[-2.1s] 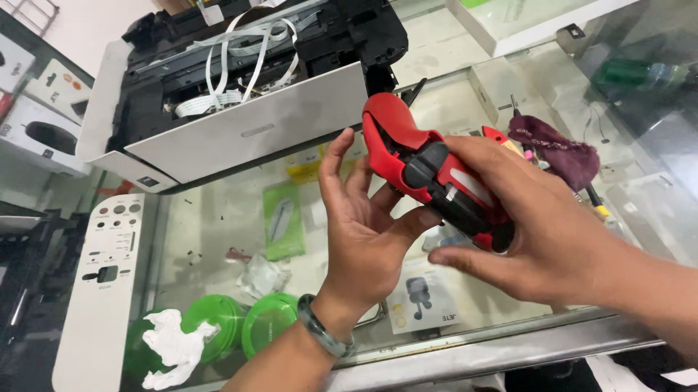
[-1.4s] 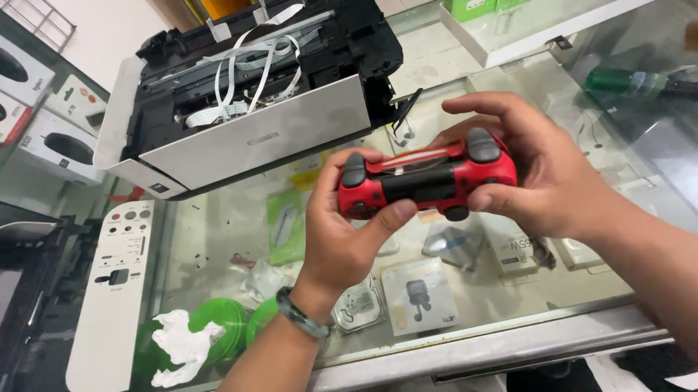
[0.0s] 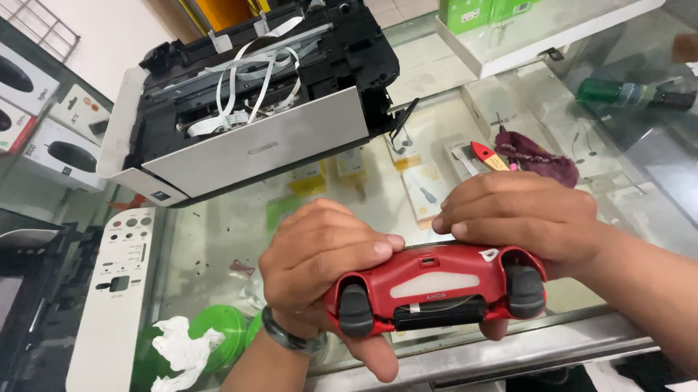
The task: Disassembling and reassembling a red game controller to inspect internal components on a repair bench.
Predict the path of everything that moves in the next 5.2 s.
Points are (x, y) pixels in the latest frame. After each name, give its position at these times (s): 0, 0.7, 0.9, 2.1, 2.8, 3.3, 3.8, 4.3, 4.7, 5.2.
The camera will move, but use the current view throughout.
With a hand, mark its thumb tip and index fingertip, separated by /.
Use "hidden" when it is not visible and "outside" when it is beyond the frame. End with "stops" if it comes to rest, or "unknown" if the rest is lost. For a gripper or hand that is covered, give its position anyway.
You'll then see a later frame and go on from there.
red game controller body: (438, 308) (449, 330) (450, 335) (395, 278) (378, 280) (376, 288) (377, 289) (371, 306) (373, 299) (376, 293)
red controller back shell: (433, 274) (445, 299) (446, 304) (418, 221) (401, 241) (391, 252) (392, 251) (388, 266) (387, 263) (387, 252)
left hand: (394, 378)/(386, 250) outside/(394, 270) outside/(392, 272) (302, 255)/(334, 158) (281, 265)/(324, 158) (271, 266)/(321, 157) (276, 270)/(321, 159) (264, 289)/(323, 160) (268, 277)/(324, 159) (268, 265)/(333, 159)
right hand: (485, 264)/(455, 230) (484, 249)/(468, 238) (483, 252)/(470, 242) (533, 300)/(452, 194) (492, 335)/(434, 236) (484, 334)/(416, 244) (484, 338)/(424, 246) (462, 350)/(426, 277) (464, 360)/(423, 267) (424, 312)/(422, 255)

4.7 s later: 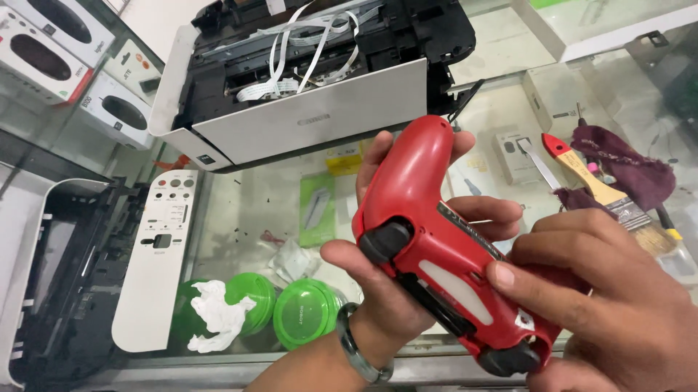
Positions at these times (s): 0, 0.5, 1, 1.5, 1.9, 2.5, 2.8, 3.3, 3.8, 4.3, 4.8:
red game controller body: (438, 298) (441, 292) (462, 297) (499, 269) (487, 286) (473, 297) (470, 295) (473, 287) (471, 286) (469, 279) (472, 243)
red controller back shell: (458, 261) (457, 249) (484, 252) (529, 230) (516, 242) (500, 249) (500, 247) (506, 232) (508, 238) (523, 241) (529, 201)
left hand: (326, 260)/(392, 138) (330, 248)/(405, 139) (459, 298)/(406, 137) (415, 237)/(407, 119) (421, 271)/(409, 121) (464, 305)/(408, 141) (456, 300)/(405, 141) (461, 297)/(402, 141) (458, 304)/(404, 143) (455, 300)/(405, 140) (424, 249)/(398, 126)
right hand: (540, 381)/(498, 271) (486, 319)/(496, 257) (532, 273)/(527, 246) (519, 331)/(578, 214) (570, 277)/(561, 250) (545, 280)/(545, 249) (554, 282)/(549, 250) (544, 279)/(548, 233) (555, 275)/(559, 228) (563, 273)/(579, 226) (534, 264)/(583, 181)

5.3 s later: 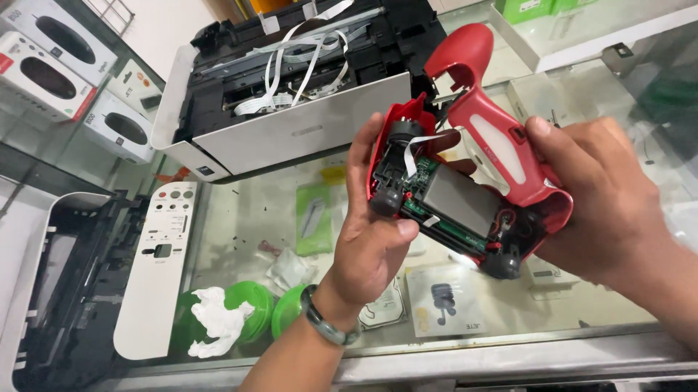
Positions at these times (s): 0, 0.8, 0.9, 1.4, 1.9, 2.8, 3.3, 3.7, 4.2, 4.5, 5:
red game controller body: (456, 201) (459, 208) (459, 207) (460, 206) (466, 199) (459, 216) (464, 205) (481, 224) (470, 251) (469, 244) (446, 199)
red controller back shell: (502, 136) (517, 155) (520, 152) (523, 147) (522, 126) (462, 192) (465, 183) (487, 202) (483, 226) (487, 217) (464, 174)
left hand: (415, 222)/(379, 118) (419, 230)/(384, 123) (419, 228)/(386, 119) (427, 235)/(383, 121) (436, 227)/(382, 116) (422, 205)/(387, 131) (441, 225)/(384, 127) (449, 241)/(407, 145) (457, 277)/(446, 212) (457, 268)/(445, 201) (409, 183)/(421, 130)
right hand: (509, 180)/(544, 126) (514, 206)/(566, 136) (511, 197)/(554, 133) (515, 199)/(548, 133) (517, 198)/(538, 125) (488, 209)/(482, 165) (496, 212)/(480, 155) (502, 225)/(484, 171) (498, 259)/(464, 204) (495, 260)/(464, 195) (485, 264)/(462, 154)

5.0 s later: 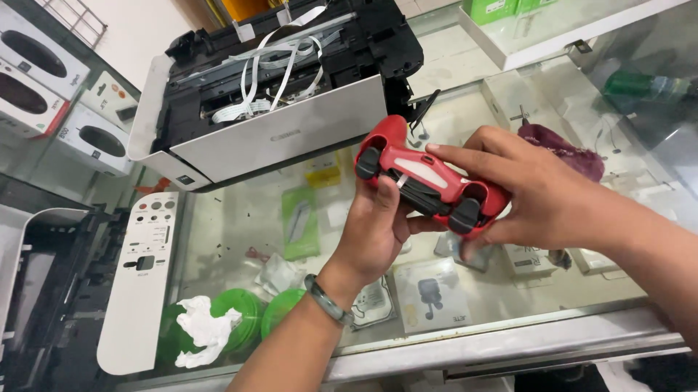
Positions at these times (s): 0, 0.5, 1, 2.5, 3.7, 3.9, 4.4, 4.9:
red game controller body: (421, 194) (444, 211) (444, 197) (480, 236) (474, 241) (464, 231) (459, 208) (461, 209)
red controller back shell: (428, 168) (459, 182) (499, 140) (476, 156) (469, 187) (460, 170) stops
left hand: (383, 180)/(395, 128) (430, 199)/(396, 137) (432, 212)/(377, 139) (477, 240)/(434, 155) (436, 266)/(404, 155) (430, 266)/(394, 146) (451, 251)/(389, 139) (452, 267)/(384, 141)
right hand: (462, 255)/(434, 149) (467, 218)/(435, 156) (482, 199)/(484, 103) (476, 201)/(438, 189) (471, 169)/(454, 158) (495, 139)/(472, 131) (479, 251)/(466, 182) (482, 244)/(471, 187)

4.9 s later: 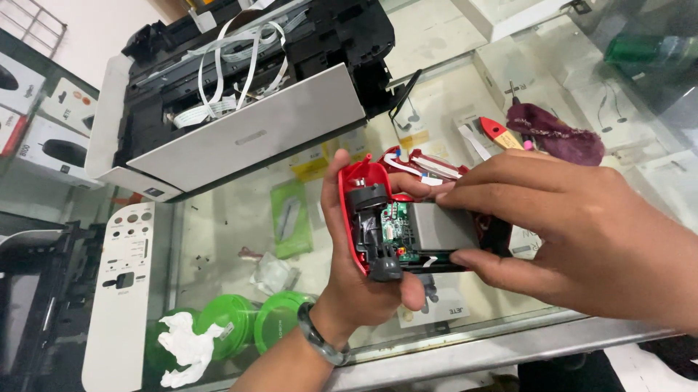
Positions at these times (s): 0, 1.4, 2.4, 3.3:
red game controller body: (431, 226) (430, 232) (420, 213) (387, 177)
left hand: (416, 306)/(340, 151) (427, 331)/(349, 172) (371, 198)/(381, 173) (319, 179)/(327, 149)
right hand: (460, 261)/(443, 198) (453, 271)/(434, 207) (438, 210)/(432, 155) (477, 161)/(487, 156)

